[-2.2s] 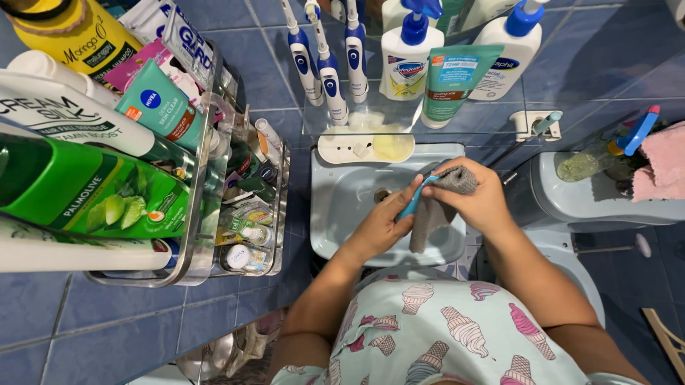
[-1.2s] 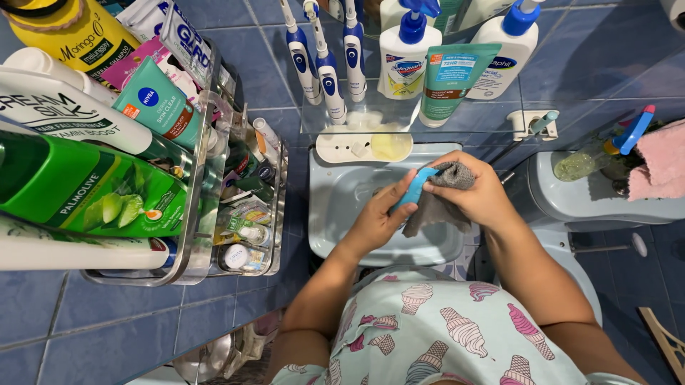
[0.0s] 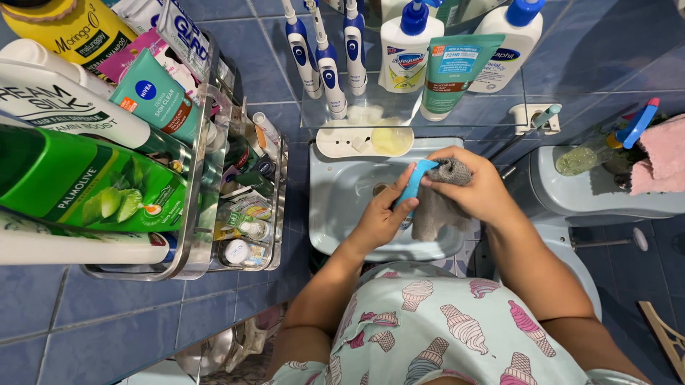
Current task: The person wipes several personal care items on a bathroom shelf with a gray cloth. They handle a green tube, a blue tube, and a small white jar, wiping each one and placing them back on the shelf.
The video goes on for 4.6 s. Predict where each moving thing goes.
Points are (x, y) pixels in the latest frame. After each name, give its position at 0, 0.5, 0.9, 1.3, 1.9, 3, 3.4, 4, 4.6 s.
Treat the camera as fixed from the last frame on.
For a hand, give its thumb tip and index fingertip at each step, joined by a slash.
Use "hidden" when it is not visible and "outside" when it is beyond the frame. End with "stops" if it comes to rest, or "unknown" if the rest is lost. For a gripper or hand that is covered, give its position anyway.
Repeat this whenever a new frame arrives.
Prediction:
blue face wash tube: (413, 187) (409, 187) (401, 178) (405, 171) (378, 162) (377, 161) (383, 168) stops
gray cloth: (441, 196) (438, 196) (452, 174) (424, 183) (439, 213) (431, 215) (435, 196) (434, 205) (442, 211)
left hand: (415, 205)/(412, 171) (415, 203)/(413, 169) (388, 177)/(388, 150) (392, 173)/(391, 139) (365, 168)/(367, 145) (382, 175)/(372, 153) (395, 175)/(380, 141) (391, 175)/(392, 157) (374, 167)/(385, 155)
right hand: (427, 184)/(430, 167) (426, 179)/(428, 166) (453, 153)/(466, 139) (419, 194)/(417, 169) (456, 185)/(451, 173) (445, 164)/(413, 168) (422, 191)/(429, 162) (432, 185)/(420, 163) (442, 182)/(427, 164)

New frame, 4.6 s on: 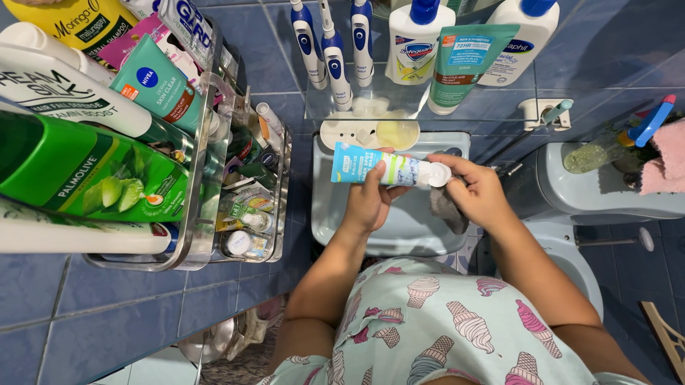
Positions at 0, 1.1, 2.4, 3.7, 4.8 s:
blue face wash tube: (385, 169) (388, 170) (383, 173) (408, 161) (408, 169)
gray cloth: (447, 209) (452, 214) (451, 202) (440, 219) (410, 201)
left hand: (379, 163)/(390, 150) (368, 159)/(397, 154) (405, 180)/(388, 152) (412, 169)/(408, 165) (375, 170)/(410, 153)
right hand: (448, 179)/(433, 160) (449, 176)/(430, 184) (444, 173)/(436, 162) (419, 207)/(421, 185) (420, 207)/(409, 197)

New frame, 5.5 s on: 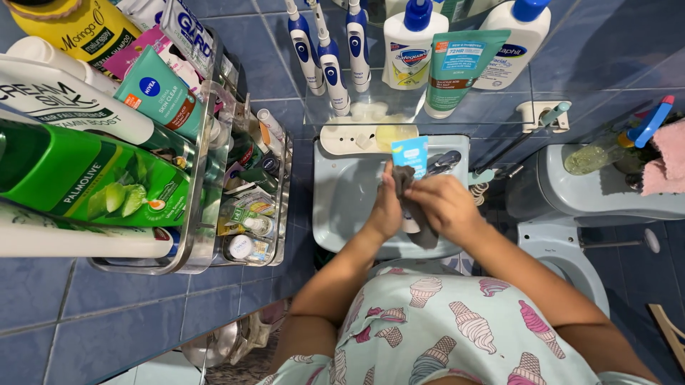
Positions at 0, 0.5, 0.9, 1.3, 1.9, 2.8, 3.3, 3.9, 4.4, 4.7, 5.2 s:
blue face wash tube: (410, 174) (398, 167) (387, 165) (417, 179) (389, 166) (437, 166) (502, 134) (534, 69) (529, 68) (525, 69) (523, 69)
gray cloth: (414, 205) (396, 189) (432, 197) (441, 187) (408, 223) (446, 200) (491, 190) (533, 126) (533, 110) (529, 109) (524, 109)
left hand: (383, 176)/(408, 160) (376, 161)/(396, 148) (370, 152)/(385, 143) (407, 164)/(417, 157) (381, 161)/(375, 150) (432, 174)/(419, 154) (456, 143)/(435, 103) (457, 111)/(422, 65) (453, 110)/(423, 69) stops
right hand: (422, 200)/(412, 189) (411, 208)/(402, 195) (435, 190)/(434, 173) (439, 169)/(439, 143) (420, 186)/(407, 172) (432, 210)/(434, 171) (474, 165)/(484, 147) (499, 104)/(523, 84) (497, 111)/(527, 83) (499, 110)/(522, 93) (494, 110)/(518, 90)

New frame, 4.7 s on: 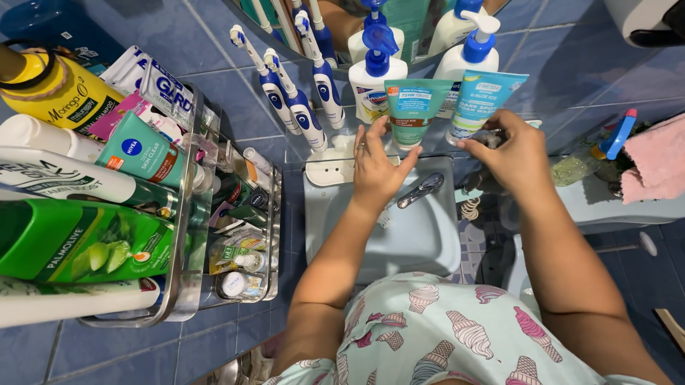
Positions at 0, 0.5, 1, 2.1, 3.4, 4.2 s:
gray cloth: (489, 141) (484, 142) (477, 146) (431, 222) (427, 216) (382, 223)
left hand: (418, 150)/(384, 117) (416, 150)/(382, 119) (421, 151)/(386, 121) (371, 229)/(361, 212) (384, 222)/(377, 205) (388, 235)/(365, 195)
right hand: (461, 144)/(481, 126) (457, 145)/(477, 124) (449, 147)/(470, 127) (441, 215)/(440, 189) (441, 199)/(440, 193) (392, 222)/(377, 213)

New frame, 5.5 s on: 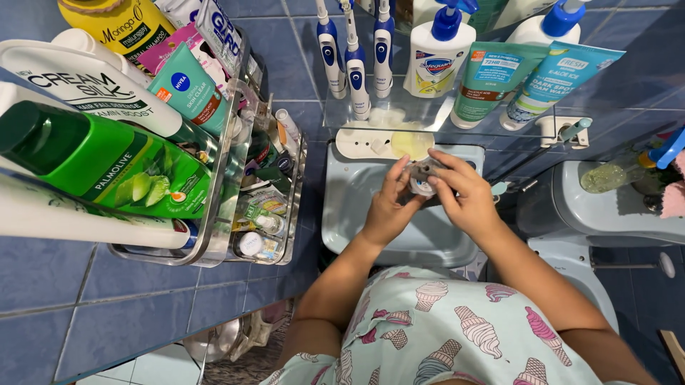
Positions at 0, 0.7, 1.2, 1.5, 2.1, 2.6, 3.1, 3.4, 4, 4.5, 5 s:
gray cloth: (428, 173) (417, 184) (423, 181) (441, 187) (428, 188) (433, 199) (422, 184) (428, 182) (455, 179) (431, 190) (448, 186)
left hand: (426, 198)/(407, 157) (425, 199)/(409, 153) (424, 201)/(404, 151) (426, 204)/(406, 152) (425, 207)/(409, 156) (415, 202)/(401, 155) (423, 206)/(410, 161) (418, 203)/(399, 158) (420, 204)/(392, 154) (427, 208)/(404, 162) (406, 187)/(407, 168)
right hand: (433, 182)/(429, 170) (428, 193)/(421, 181) (428, 198)/(419, 187) (446, 194)/(440, 189) (434, 197)/(420, 188) (444, 190)/(437, 184) (430, 195)/(417, 186) (433, 203)/(421, 196) (473, 172)/(466, 175) (430, 183)/(427, 172) (477, 164)/(464, 163)

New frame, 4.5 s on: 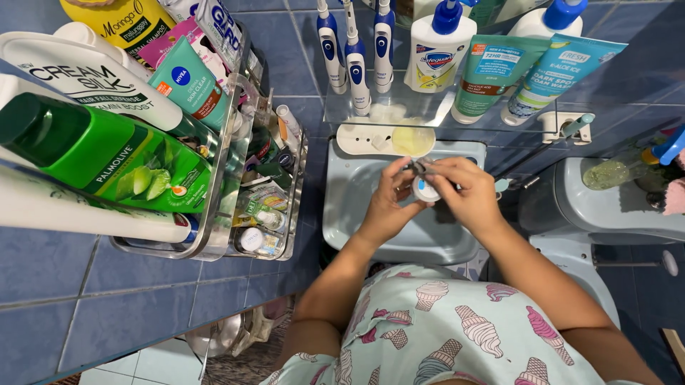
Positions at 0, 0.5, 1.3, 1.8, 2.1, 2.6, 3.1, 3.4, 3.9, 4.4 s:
gray cloth: (435, 187) (452, 183) (433, 199) (438, 198) (442, 185) (436, 198) (443, 180) (447, 197) (440, 203) (437, 189)
small white jar: (426, 189) (418, 177) (421, 172) (426, 176) (428, 178) (424, 175) (429, 180) (438, 189) (433, 189) (422, 177)
left hand: (430, 205)/(407, 159) (409, 184)/(410, 165) (425, 194)/(421, 171) (424, 191)/(422, 175) (425, 194)/(422, 181) (427, 195)/(426, 180) (433, 199)/(424, 162) (435, 207)/(431, 168) (434, 208)/(428, 171) (429, 195)/(415, 161)
right hand: (434, 180)/(430, 169) (481, 161)/(467, 160) (446, 182)/(443, 167) (448, 173)/(442, 165) (452, 169)/(446, 164) (452, 173)/(443, 164) (456, 173)/(451, 169) (457, 166)/(449, 164) (450, 173)/(441, 163) (447, 174)/(439, 165)

